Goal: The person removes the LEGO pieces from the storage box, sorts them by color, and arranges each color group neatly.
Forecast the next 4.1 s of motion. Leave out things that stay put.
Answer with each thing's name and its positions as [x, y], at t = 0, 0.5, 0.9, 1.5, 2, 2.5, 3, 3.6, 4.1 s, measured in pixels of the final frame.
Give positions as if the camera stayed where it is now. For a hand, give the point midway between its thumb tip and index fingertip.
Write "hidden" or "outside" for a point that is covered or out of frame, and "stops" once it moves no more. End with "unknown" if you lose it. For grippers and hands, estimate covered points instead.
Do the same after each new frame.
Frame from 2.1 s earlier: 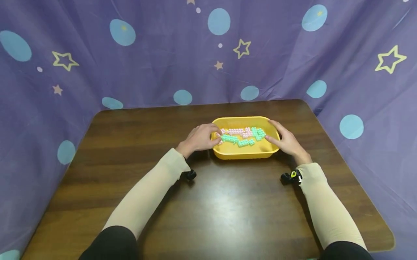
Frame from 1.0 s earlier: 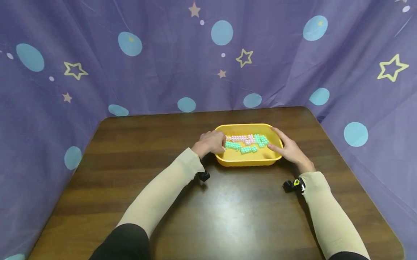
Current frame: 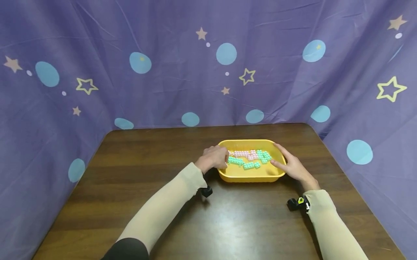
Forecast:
small pink LEGO brick: hidden hidden [225, 156] [210, 153] [198, 156] [188, 160] [185, 161] stops
left hand: [220, 165] [221, 164] [222, 156] [206, 153] [195, 157] [184, 161] [181, 162] [181, 162] [182, 156]

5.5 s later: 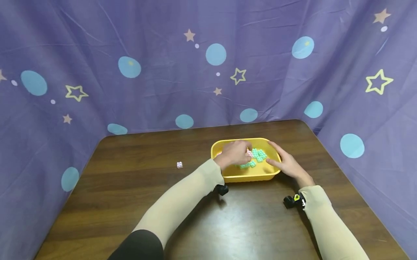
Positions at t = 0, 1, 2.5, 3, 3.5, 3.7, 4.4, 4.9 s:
small pink LEGO brick: hidden hidden hidden hidden [236, 146] [224, 142] [175, 153] [165, 162]
left hand: [245, 154] [242, 157] [240, 159] [240, 159] [232, 147] [220, 144] [171, 154] [162, 162]

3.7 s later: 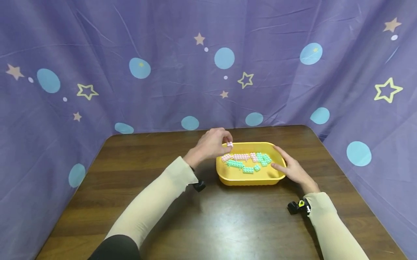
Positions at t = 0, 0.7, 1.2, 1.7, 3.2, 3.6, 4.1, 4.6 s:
small pink LEGO brick: [230, 144] [181, 154] [171, 162] [172, 166] [178, 166] stops
left hand: [226, 146] [177, 155] [168, 162] [169, 166] [175, 167] [174, 167] [173, 167] [199, 147]

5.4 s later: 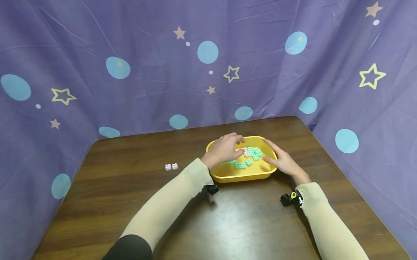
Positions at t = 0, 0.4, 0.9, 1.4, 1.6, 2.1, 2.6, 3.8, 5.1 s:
small pink LEGO brick: [246, 154] hidden hidden hidden hidden hidden hidden [239, 147] [186, 154]
left hand: [239, 147] [243, 149] [243, 152] [243, 155] [242, 155] [243, 155] [242, 156] [235, 149] [183, 155]

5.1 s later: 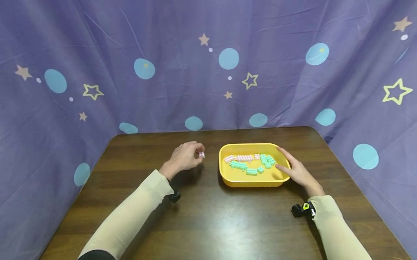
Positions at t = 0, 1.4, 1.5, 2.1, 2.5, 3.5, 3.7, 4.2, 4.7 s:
small pink LEGO brick: [201, 155] [196, 166] stops
left hand: [198, 155] [191, 167] [191, 167] [191, 167] [192, 164] [254, 151] [256, 152] [254, 156] [253, 158]

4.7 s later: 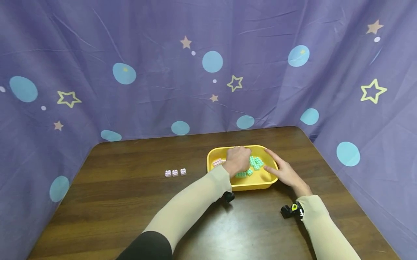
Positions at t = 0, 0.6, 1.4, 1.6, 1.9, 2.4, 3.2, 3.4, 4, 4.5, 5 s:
small pink LEGO brick: hidden hidden hidden hidden hidden [239, 158] [186, 156] [174, 158] [158, 173] stops
left hand: [241, 161] [242, 161] [243, 161] [242, 161] [243, 162] [235, 159] [181, 156] [169, 159] [152, 174] [154, 176] [155, 176]

